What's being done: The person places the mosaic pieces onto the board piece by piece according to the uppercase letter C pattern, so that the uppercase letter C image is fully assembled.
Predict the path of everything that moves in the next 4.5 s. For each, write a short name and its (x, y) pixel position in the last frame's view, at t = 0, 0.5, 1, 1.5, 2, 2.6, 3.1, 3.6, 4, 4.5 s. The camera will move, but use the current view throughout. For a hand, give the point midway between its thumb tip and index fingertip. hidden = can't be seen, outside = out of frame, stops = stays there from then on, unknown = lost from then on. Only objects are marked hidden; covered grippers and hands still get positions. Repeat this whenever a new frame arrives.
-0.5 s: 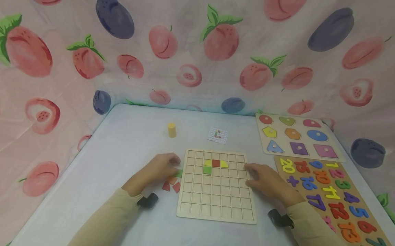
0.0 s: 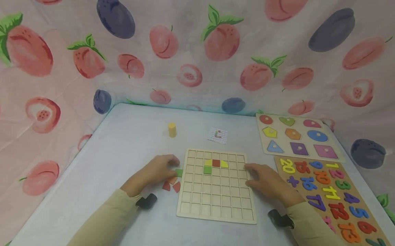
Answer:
green square tile: (179, 173) (180, 171) (179, 170) (179, 168) (184, 170) (196, 177) (203, 179) (206, 179) stops
left hand: (179, 169) (180, 169) (179, 168) (179, 166) (186, 168) (196, 175) (205, 177) (207, 177) stops

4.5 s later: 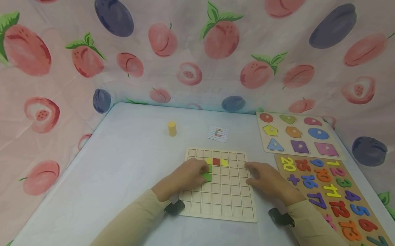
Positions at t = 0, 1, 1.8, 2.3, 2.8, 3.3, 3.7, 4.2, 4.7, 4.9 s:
red quarter-circle tile: (177, 186) (177, 186) (177, 186) (177, 186) (177, 186) (178, 181) (179, 177) (179, 174) stops
left hand: (208, 175) (200, 165) (179, 165) (177, 170) (179, 178) (180, 175) (180, 173) (180, 170) stops

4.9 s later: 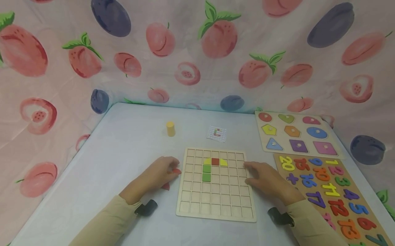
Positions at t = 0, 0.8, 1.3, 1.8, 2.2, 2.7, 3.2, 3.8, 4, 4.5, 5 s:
red quarter-circle tile: (178, 172) (178, 171) (179, 170) (178, 169) (175, 166) (177, 168) (178, 168) (178, 169) (178, 169) (186, 173) (197, 181)
left hand: (180, 169) (180, 169) (181, 170) (180, 168) (178, 165) (180, 167) (180, 167) (182, 169) (182, 168) (190, 173) (202, 182)

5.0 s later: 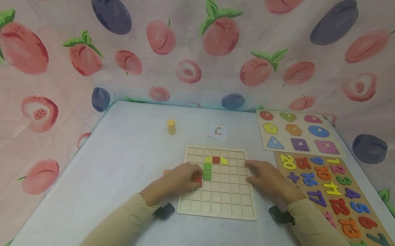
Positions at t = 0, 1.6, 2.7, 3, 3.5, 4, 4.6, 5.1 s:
red quarter-circle tile: (198, 180) (206, 184) (208, 185) (208, 185) (208, 184) (207, 183) stops
left hand: (203, 180) (207, 180) (208, 178) (208, 178) (208, 178) (209, 181) (208, 179) (192, 167)

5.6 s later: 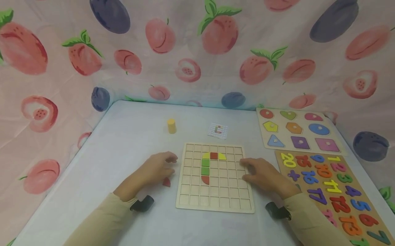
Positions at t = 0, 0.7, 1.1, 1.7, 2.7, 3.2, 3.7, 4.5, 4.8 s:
orange square tile: (168, 172) (168, 172) (167, 172) (168, 169) (191, 171) (199, 174) (204, 177) (211, 181) (213, 181)
left hand: (176, 165) (170, 168) (167, 169) (168, 166) (192, 168) (201, 171) (204, 173) (212, 177) (213, 178)

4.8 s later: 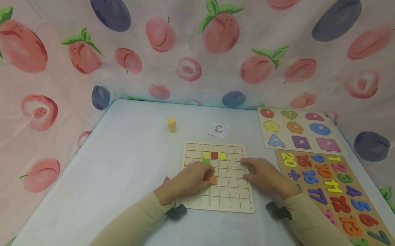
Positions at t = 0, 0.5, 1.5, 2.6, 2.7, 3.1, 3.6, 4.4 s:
left hand: (214, 178) (215, 178) (215, 179) (206, 172) (203, 170) (190, 168) (176, 171) (171, 175)

